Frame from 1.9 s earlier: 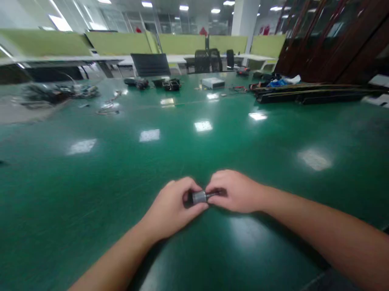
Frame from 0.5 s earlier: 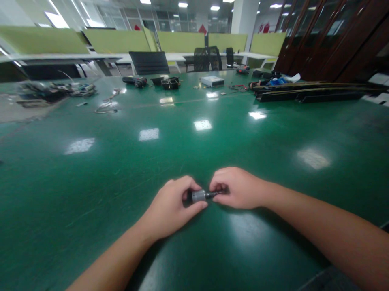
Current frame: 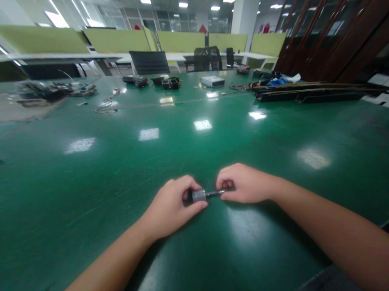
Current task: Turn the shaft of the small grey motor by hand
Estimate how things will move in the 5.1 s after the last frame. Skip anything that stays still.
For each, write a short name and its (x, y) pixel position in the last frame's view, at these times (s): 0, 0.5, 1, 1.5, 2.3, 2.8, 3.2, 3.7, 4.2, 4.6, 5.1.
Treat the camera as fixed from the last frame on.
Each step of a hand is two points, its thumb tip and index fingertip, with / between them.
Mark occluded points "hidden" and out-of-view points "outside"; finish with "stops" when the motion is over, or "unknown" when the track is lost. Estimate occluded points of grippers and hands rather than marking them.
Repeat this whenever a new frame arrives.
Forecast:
right hand: (224, 197)/(222, 194) (231, 195)/(228, 191) (221, 198)/(218, 193) (215, 196)/(209, 193) (213, 197)/(209, 195) (217, 198)/(214, 196) (222, 197)/(220, 196) (234, 191)/(229, 189) (230, 194)/(226, 193) (209, 198)/(207, 195) (212, 197)/(207, 192)

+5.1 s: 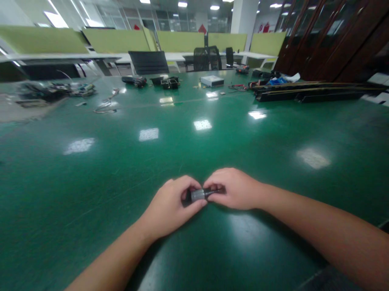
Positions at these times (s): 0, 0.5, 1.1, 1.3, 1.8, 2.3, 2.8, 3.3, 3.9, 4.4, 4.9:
right hand: (211, 198)/(206, 193) (211, 199)/(208, 196) (213, 199)/(211, 197) (215, 199)/(214, 197) (220, 198)/(219, 197) (230, 193)/(227, 192) (218, 199)/(214, 195) (211, 199)/(207, 196) (211, 200)/(208, 198) (213, 200)/(210, 199) (216, 199)/(214, 197)

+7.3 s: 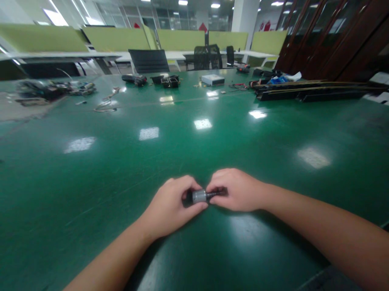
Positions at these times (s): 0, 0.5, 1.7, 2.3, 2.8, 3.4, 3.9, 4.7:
right hand: (212, 200)/(209, 198) (214, 200)/(212, 198) (221, 199)/(219, 198) (232, 194)/(228, 194) (211, 200)/(209, 196) (212, 200)/(208, 199) (212, 200)/(209, 198) (215, 201)/(215, 198)

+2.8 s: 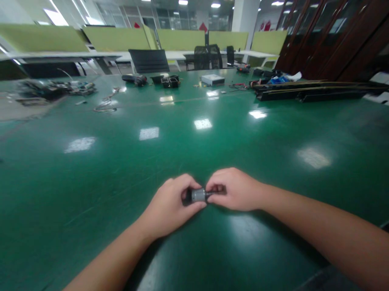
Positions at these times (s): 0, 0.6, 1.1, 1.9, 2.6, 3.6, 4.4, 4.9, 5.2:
small grey motor with shaft: (198, 195) (197, 196) (198, 196) (198, 196) (197, 197) (194, 189) (192, 190) (192, 193) (190, 193)
left hand: (202, 203)/(199, 194) (204, 202)/(200, 195) (203, 204)/(199, 196) (203, 204)/(198, 196) (202, 206)/(197, 198) (196, 197)/(194, 187) (194, 197)/(193, 189) stops
right hand: (211, 200)/(209, 196) (212, 200)/(208, 199) (212, 200)/(208, 197) (215, 201)/(214, 198) (233, 194)/(230, 192) (211, 192)/(206, 189) (207, 197)/(203, 190) (205, 198)/(202, 193) (200, 196)/(199, 191)

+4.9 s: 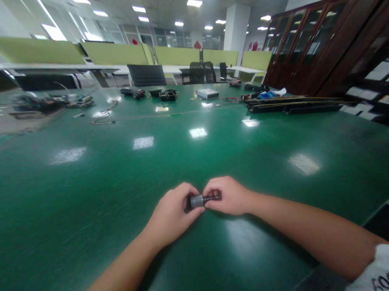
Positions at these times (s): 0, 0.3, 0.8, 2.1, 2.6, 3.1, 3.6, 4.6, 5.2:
small grey motor with shaft: (196, 201) (195, 201) (193, 203) (188, 201) (191, 202) (193, 203) stops
left hand: (199, 207)/(198, 199) (197, 206)/(196, 199) (196, 210)/(197, 201) (193, 208)/(190, 202) (195, 209)/(192, 201) (196, 210)/(198, 200) stops
right hand: (208, 205)/(205, 200) (204, 203)/(202, 199) (204, 212)/(202, 204) (220, 196)/(217, 195) (205, 205)/(202, 201) (207, 204)/(202, 201) (207, 203)/(201, 200) (210, 203)/(204, 201) (212, 202)/(210, 199)

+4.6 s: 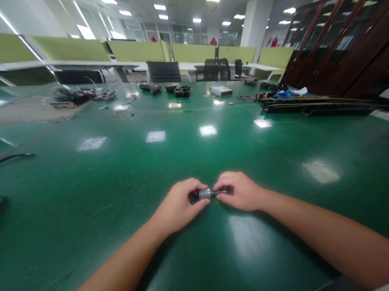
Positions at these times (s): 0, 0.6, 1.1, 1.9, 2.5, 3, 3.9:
right hand: (219, 197)/(213, 194) (221, 196)/(219, 194) (231, 191)/(230, 191) (216, 199)/(213, 196) (217, 199)/(212, 196) (218, 200)/(215, 195) (232, 194)/(231, 191)

